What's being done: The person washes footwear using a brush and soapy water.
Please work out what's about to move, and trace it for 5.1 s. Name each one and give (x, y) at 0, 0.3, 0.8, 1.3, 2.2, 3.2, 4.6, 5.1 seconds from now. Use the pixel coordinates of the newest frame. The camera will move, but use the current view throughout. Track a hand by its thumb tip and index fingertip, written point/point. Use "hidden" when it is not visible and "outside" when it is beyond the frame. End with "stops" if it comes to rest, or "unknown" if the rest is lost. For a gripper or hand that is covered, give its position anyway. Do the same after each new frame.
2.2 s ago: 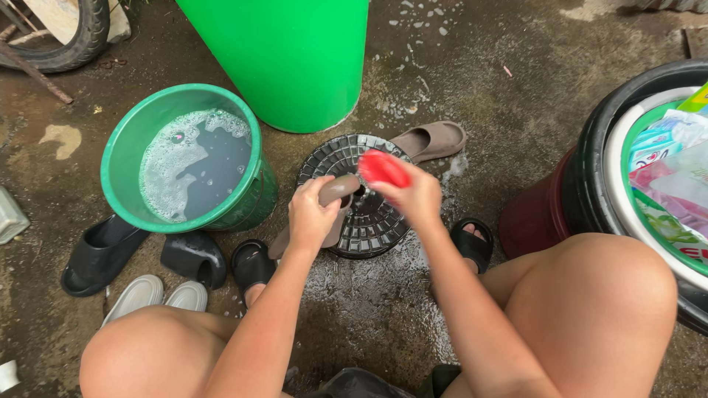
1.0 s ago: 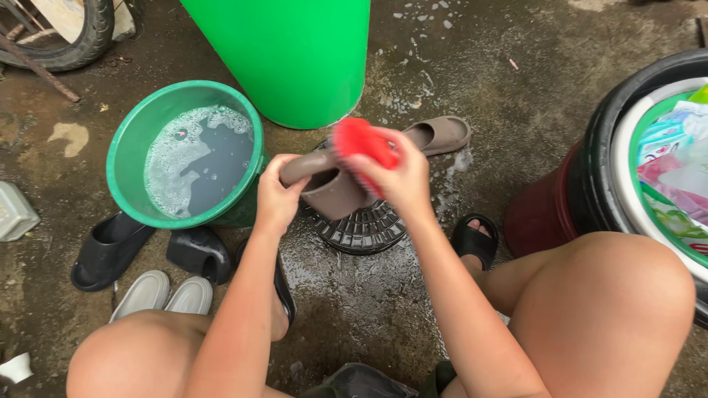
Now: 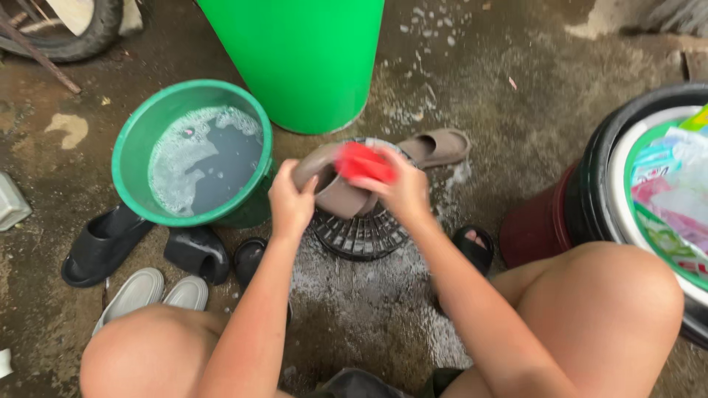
brown slide sandal: (336, 184) (320, 203) (336, 218) (331, 216) (330, 218) (338, 209) stops
red scrub brush: (365, 165) (408, 180) (375, 196) (338, 207) (372, 182) (351, 197) (374, 176) (358, 186)
left hand: (313, 173)/(303, 161) (282, 211)/(273, 208) (337, 253)/(295, 208) (339, 253)/(308, 209) (202, 175)/(211, 179) (336, 250)/(308, 202) (341, 252)/(313, 206) (343, 251)/(314, 206)
right hand: (354, 183)/(374, 150) (403, 182)/(412, 166) (373, 194)/(377, 185) (336, 217)/(339, 205) (373, 178)/(378, 177) (351, 200)/(351, 189) (374, 178)/(374, 178) (359, 186)/(358, 182)

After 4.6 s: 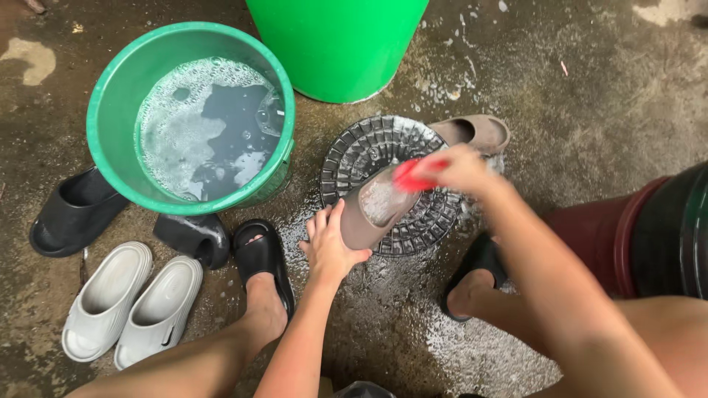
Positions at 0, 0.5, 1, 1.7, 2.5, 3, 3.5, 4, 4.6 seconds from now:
brown slide sandal: (373, 209) (373, 213) (374, 205) (368, 209) (367, 211) (366, 213) (368, 212) (364, 216) (357, 227)
red scrub brush: (418, 174) (397, 183) (412, 155) (390, 201) (386, 184) (384, 199) (461, 182) (448, 161) (377, 180)
left hand: (368, 257)/(341, 200) (372, 257)/(343, 201) (371, 255)/(342, 198) (369, 255)/(338, 197) (369, 256)/(341, 199) (370, 257)/(341, 198) (365, 254)/(328, 198) (330, 243)/(315, 202) (332, 244)/(325, 208)
right hand: (419, 177)/(418, 176) (399, 183)/(397, 177) (415, 150)/(416, 147) (401, 202)/(402, 195) (383, 193)/(383, 165) (382, 212)/(380, 190) (460, 179)/(478, 165) (439, 164)/(440, 145) (378, 198)/(401, 166)

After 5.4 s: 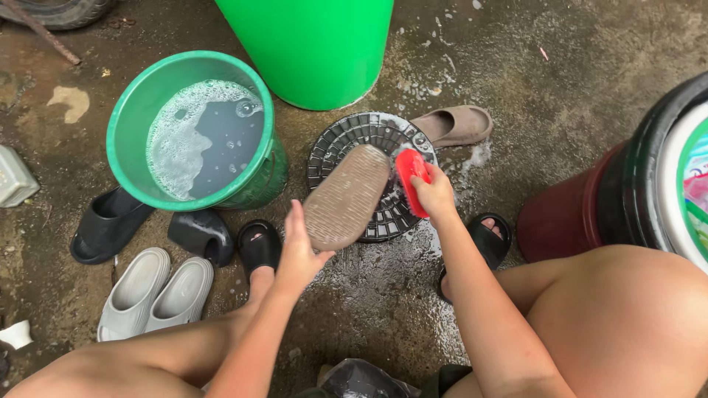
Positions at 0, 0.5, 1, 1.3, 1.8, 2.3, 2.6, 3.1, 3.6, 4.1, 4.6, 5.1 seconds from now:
brown slide sandal: (346, 198) (354, 191) (371, 194) (363, 191) (357, 186) (339, 187) (336, 186) stops
red scrub brush: (413, 179) (416, 175) (417, 171) (412, 164) (403, 156) (416, 168) (386, 152) (391, 174) (378, 175) (377, 171) (387, 175) (383, 187)
left hand: (334, 249)/(291, 195) (336, 247)/(294, 189) (195, 147)/(209, 155) (213, 138)/(226, 145) (332, 192)/(306, 182) (321, 200)/(301, 186) (324, 207)/(297, 181) (317, 208)/(293, 184) (316, 210)/(294, 186) stops
right hand: (413, 176)/(424, 163) (408, 172)/(422, 159) (393, 182)/(420, 161) (382, 184)/(412, 158) (374, 177)/(398, 144) (411, 165)/(424, 154) (377, 158)/(396, 136) (379, 185)/(395, 166) (369, 185)/(382, 166) (372, 178)/(390, 158) (373, 190)/(386, 167) (372, 190)/(383, 166)

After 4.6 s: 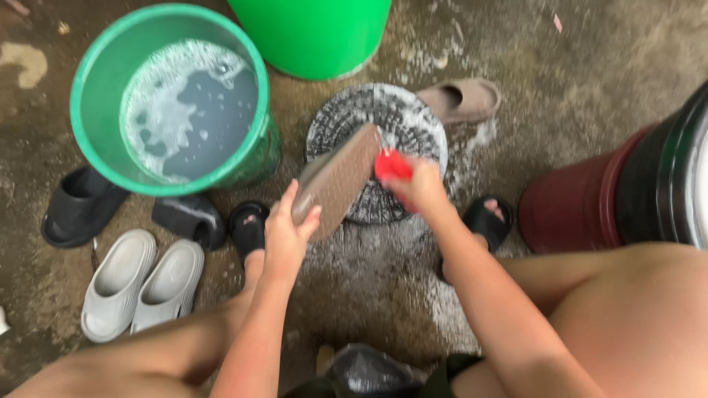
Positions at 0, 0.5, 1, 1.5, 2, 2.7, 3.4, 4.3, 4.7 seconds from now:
brown slide sandal: (337, 182) (338, 188) (338, 190) (339, 181) (340, 182) (338, 180) (337, 189) (360, 171) (369, 185)
red scrub brush: (394, 171) (390, 184) (383, 171) (420, 181) (406, 195) (388, 174) (385, 166) (416, 174) (414, 180)
left hand: (318, 213)/(293, 182) (318, 215)/(294, 187) (319, 217)/(295, 188) (319, 215)/(295, 183) (322, 216)/(298, 182) (320, 215)/(297, 185) (318, 216)/(294, 187) (321, 172)/(299, 168) (188, 117)/(203, 129)
right hand: (379, 188)/(393, 162) (378, 187)/(390, 161) (378, 185)/(392, 162) (408, 199)/(420, 171) (402, 212)/(406, 181) (373, 185)/(388, 159) (379, 174)/(393, 149) (407, 173)/(424, 154) (408, 178)/(419, 161)

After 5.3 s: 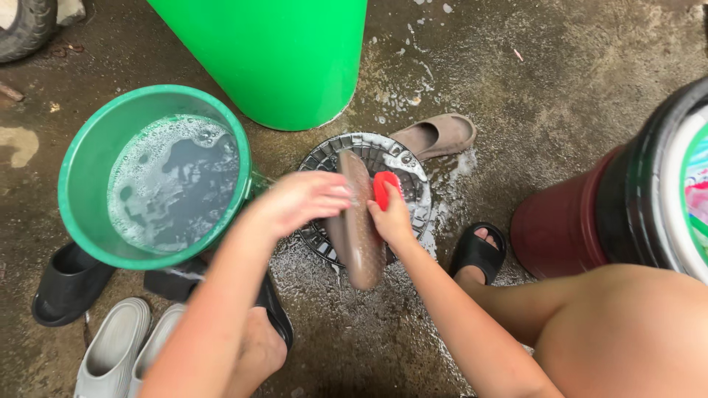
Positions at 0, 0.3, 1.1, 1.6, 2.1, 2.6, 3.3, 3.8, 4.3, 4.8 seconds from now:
brown slide sandal: (357, 223) (357, 216) (317, 255) (316, 255) (318, 253) (324, 252) (320, 252) stops
red scrub brush: (386, 191) (390, 196) (352, 200) (295, 217) (368, 198) (354, 187) (356, 189) (303, 206) (357, 246) (336, 226)
left hand: (331, 177)/(345, 182) (382, 273)/(329, 230) (300, 267)/(277, 241) (305, 268)/(284, 241) (302, 272)/(279, 244) stops
right hand: (371, 201)/(388, 181) (371, 209)/(389, 187) (330, 214)/(345, 180) (288, 239)/(300, 200) (349, 201)/(365, 178) (336, 190)/(353, 170) (336, 193)/(354, 170) (296, 228)/(313, 190) (336, 255)/(356, 221) (322, 241)/(338, 210)

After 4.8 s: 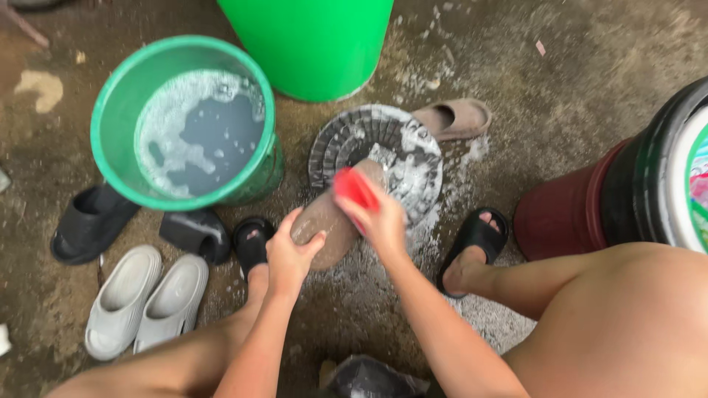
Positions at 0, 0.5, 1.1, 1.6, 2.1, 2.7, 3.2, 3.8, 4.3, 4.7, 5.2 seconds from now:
brown slide sandal: (335, 218) (334, 224) (339, 216) (344, 219) (354, 197) (339, 200) (333, 211) (323, 210) (323, 206) (324, 206) (331, 202)
red scrub brush: (355, 193) (320, 178) (398, 163) (423, 179) (428, 176) (398, 155) (373, 172) (365, 179) (380, 167) stops
left hand: (323, 234)/(301, 209) (323, 239)/(299, 215) (321, 237)/(298, 212) (339, 234)/(303, 207) (366, 166)/(349, 151) (315, 223)/(295, 205) (311, 223)/(293, 212) (301, 226)/(285, 216) (192, 146)/(205, 155) (201, 156)/(212, 158) (312, 189)/(294, 174)
right hand: (342, 206)/(358, 179) (313, 200)/(330, 167) (379, 157)/(395, 138) (414, 170)/(424, 168) (429, 158)/(430, 154) (385, 156)/(402, 133) (363, 183)/(375, 156) (349, 192)/(365, 162) (366, 178)/(385, 159) stops

